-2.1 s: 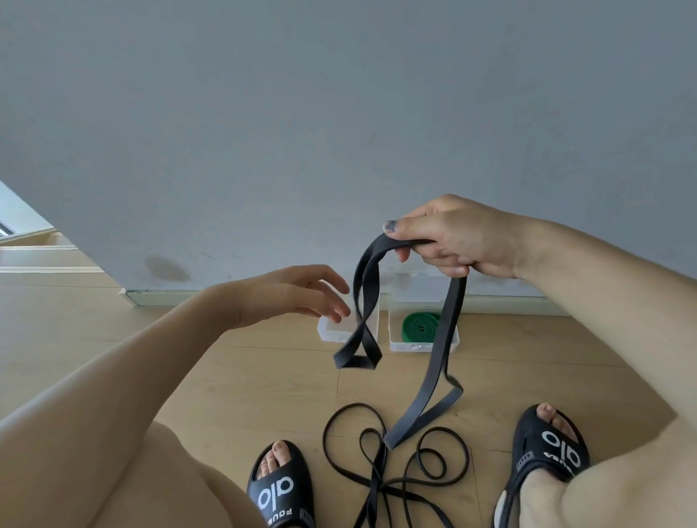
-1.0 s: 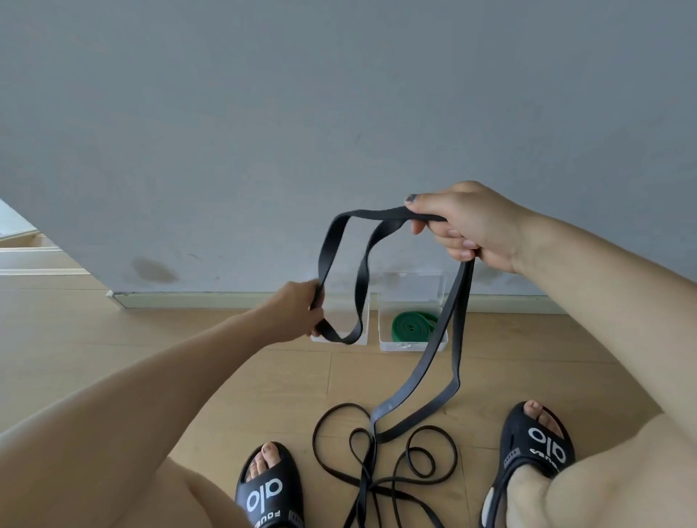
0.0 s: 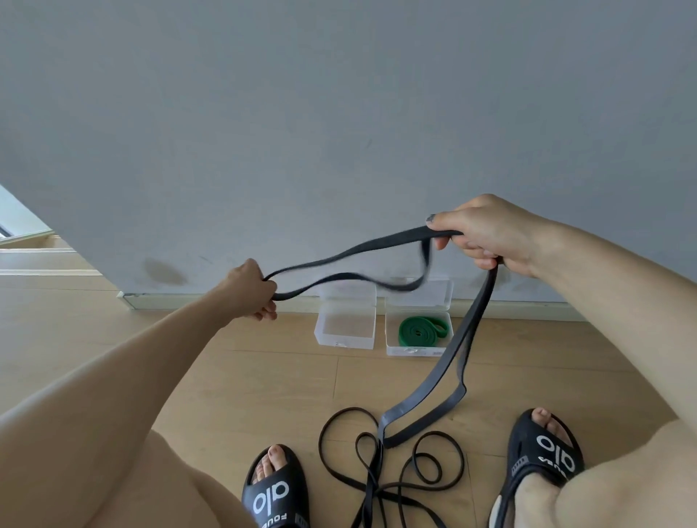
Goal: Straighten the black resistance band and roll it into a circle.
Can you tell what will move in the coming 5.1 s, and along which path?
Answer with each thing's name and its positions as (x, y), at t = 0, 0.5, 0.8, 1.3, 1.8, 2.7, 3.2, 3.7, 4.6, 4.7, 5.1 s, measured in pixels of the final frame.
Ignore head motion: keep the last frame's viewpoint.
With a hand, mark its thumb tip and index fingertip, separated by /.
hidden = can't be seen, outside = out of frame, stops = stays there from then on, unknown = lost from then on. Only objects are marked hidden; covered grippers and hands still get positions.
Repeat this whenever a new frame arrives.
wide black resistance band: (412, 235) (408, 255) (424, 292) (354, 264) (361, 299) (363, 295) (365, 288) (355, 288) (363, 280) (363, 280) (357, 279)
left hand: (262, 287)/(266, 287) (265, 297)/(267, 300) (268, 260)/(268, 254) (352, 277)/(342, 265) (375, 271)/(362, 248) (377, 251)/(366, 243) (376, 243)/(362, 234) (381, 243)/(366, 237) (368, 229)/(363, 222) stops
right hand: (429, 224)/(440, 249) (426, 244)/(440, 266) (449, 285)/(469, 304) (354, 245)/(362, 270) (354, 255)/(366, 254) (359, 239)/(376, 237) (363, 230)/(380, 223) (368, 237)/(384, 231) (367, 222)/(371, 219) (368, 221)/(385, 214) (370, 223)/(369, 237)

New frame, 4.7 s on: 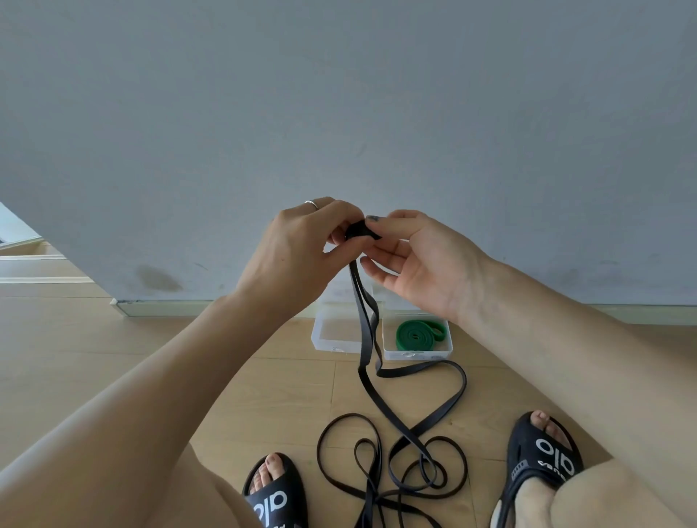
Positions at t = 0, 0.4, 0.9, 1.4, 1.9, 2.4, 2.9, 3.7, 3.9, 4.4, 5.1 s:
wide black resistance band: (359, 288) (353, 287) (354, 295) (347, 289) (346, 288) (342, 281) (338, 291) (350, 280) (353, 278) (349, 283) (345, 284)
left hand: (364, 236)/(359, 227) (362, 239)/(359, 226) (368, 247)/(362, 212) (362, 248)/(360, 234) (363, 237)/(353, 234) (362, 241)/(355, 229) (360, 241)/(346, 243) (375, 235)/(359, 225) (371, 247)/(366, 238) (372, 241)/(356, 238) (374, 242)/(356, 237)
right hand: (364, 228)/(381, 221) (365, 230)/(365, 245) (353, 241)/(360, 254) (362, 242)/(354, 248) (359, 240)/(360, 239) (362, 230)/(353, 228) (350, 239)/(359, 246) (369, 228)/(362, 240) (369, 230)/(358, 240) (358, 245)/(365, 250) (355, 247)/(367, 245)

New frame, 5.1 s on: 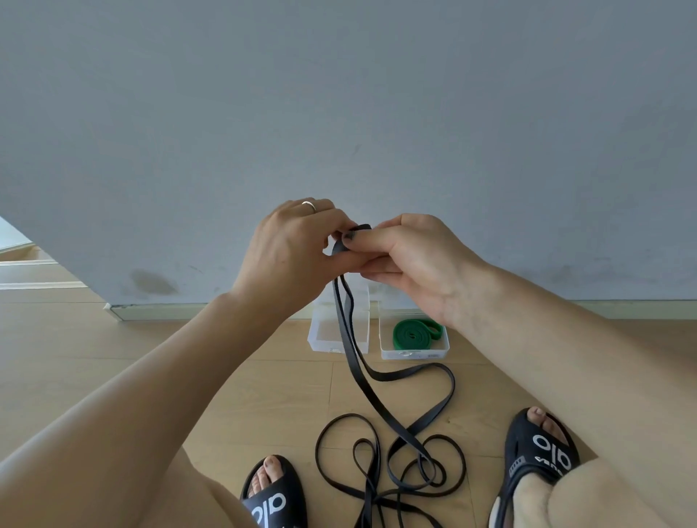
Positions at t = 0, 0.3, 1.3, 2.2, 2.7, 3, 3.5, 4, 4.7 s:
wide black resistance band: (340, 284) (342, 281) (336, 281) (340, 284) (344, 279) (354, 243) (341, 244) (340, 269) (341, 277)
left hand: (367, 242)/(350, 237) (368, 242)/(347, 247) (359, 245)/(348, 245) (363, 241)/(353, 239) (363, 247)/(357, 240) (357, 224)/(361, 219) (333, 240)/(339, 232) (333, 253)/(351, 284) (344, 263)/(332, 292)
right hand: (349, 248)/(361, 245) (354, 234)/(340, 239) (350, 238)/(343, 243) (348, 245)/(358, 248) (354, 230)/(349, 244) (378, 188)/(326, 223) (345, 211)/(329, 267) (334, 292)/(354, 282) (384, 281)/(370, 264)

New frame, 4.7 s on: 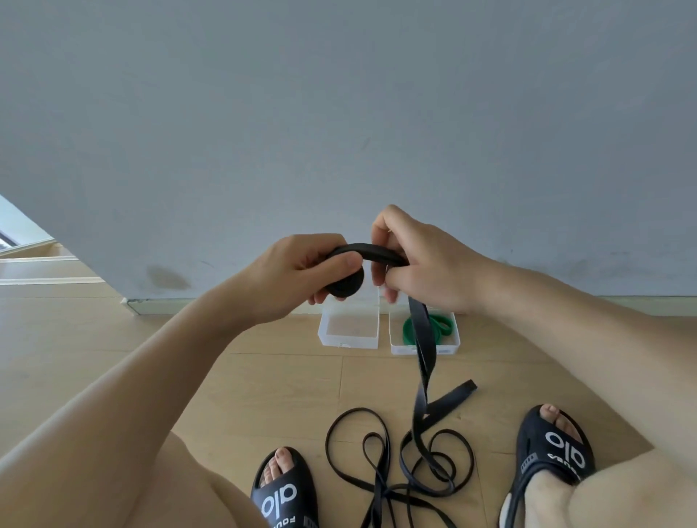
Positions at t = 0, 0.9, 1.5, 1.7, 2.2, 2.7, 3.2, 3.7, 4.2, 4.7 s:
wide black resistance band: (351, 270) (354, 267) (357, 285) (358, 294) (343, 286) (348, 255) (354, 281) (348, 285) (355, 288) (355, 291)
left hand: (354, 255)/(342, 284) (355, 264)/(351, 262) (360, 286)/(356, 286) (366, 291)/(354, 294) (346, 275)/(344, 282) (342, 238)/(352, 244) (362, 271)/(349, 283) (362, 277)/(353, 287) (357, 271)/(352, 275) (360, 277)/(352, 284)
right hand: (394, 274)/(380, 257) (347, 247)/(347, 270) (358, 278)/(358, 292) (351, 281)/(362, 295) (367, 286)/(379, 285) (360, 230)/(339, 251) (347, 248)/(337, 281) (344, 258)/(336, 290) (346, 261)/(341, 294) (337, 262)/(341, 299)

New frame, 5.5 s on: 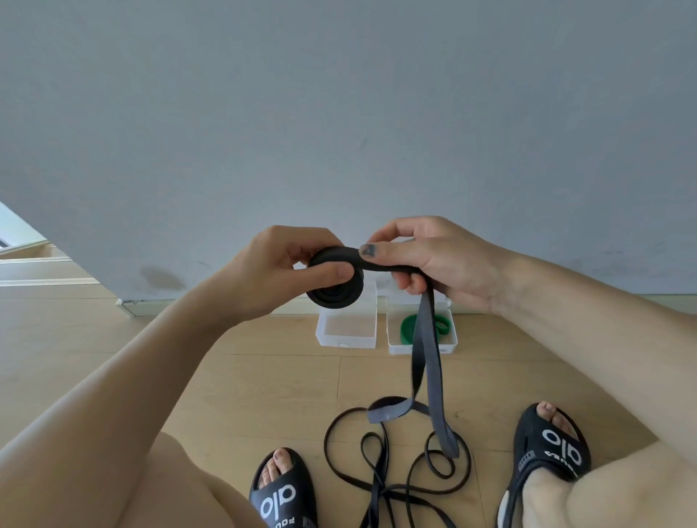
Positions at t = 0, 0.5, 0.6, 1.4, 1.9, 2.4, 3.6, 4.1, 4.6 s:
wide black resistance band: (338, 278) (347, 286) (350, 292) (349, 285) (342, 279) (351, 290) (346, 296) (348, 284) (349, 294)
left hand: (344, 270)/(346, 272) (357, 282)/(358, 276) (362, 286)/(354, 285) (355, 276)/(358, 274) (349, 269)/(354, 271) (363, 283)/(360, 277) (359, 291)/(358, 287) (354, 279)/(359, 270) (358, 293)/(358, 287)
right hand: (363, 251)/(369, 258) (353, 266)/(337, 295) (346, 266)/(345, 301) (353, 270)/(340, 292) (359, 257)/(359, 268) (346, 269)/(347, 297) (351, 273)/(342, 302) (351, 265)/(337, 288) (347, 270)/(337, 302)

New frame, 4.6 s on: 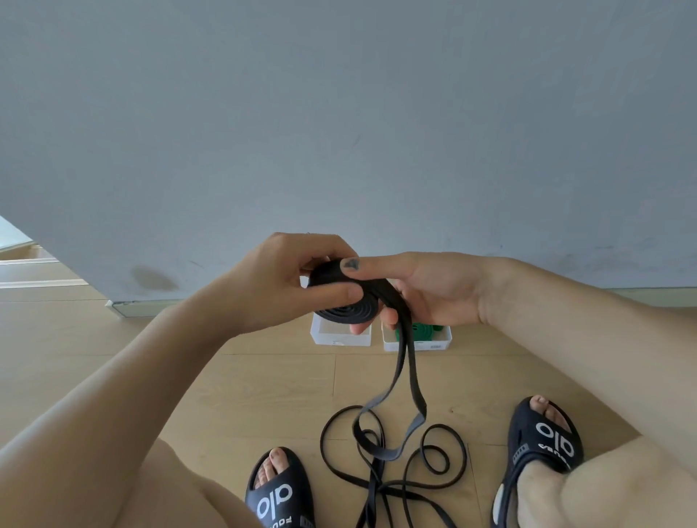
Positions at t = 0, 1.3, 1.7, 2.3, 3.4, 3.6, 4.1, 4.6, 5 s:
wide black resistance band: (344, 292) (343, 285) (350, 298) (335, 290) (346, 292) (348, 301) (347, 298) (334, 296) (347, 316)
left hand: (353, 291)/(353, 285) (353, 266)/(357, 263) (365, 289)/(363, 281) (351, 275)/(354, 276) (355, 288)/(358, 277) (366, 294)/(358, 290) (361, 287)/(358, 284) (354, 287)/(352, 279) (366, 310)/(356, 299)
right hand: (342, 268)/(332, 301) (351, 254)/(333, 284) (328, 266)/(336, 308) (346, 257)/(338, 298) (346, 265)/(341, 300) (338, 273)/(345, 308) (350, 265)/(341, 300) (354, 275)/(343, 292) (335, 290)/(337, 309)

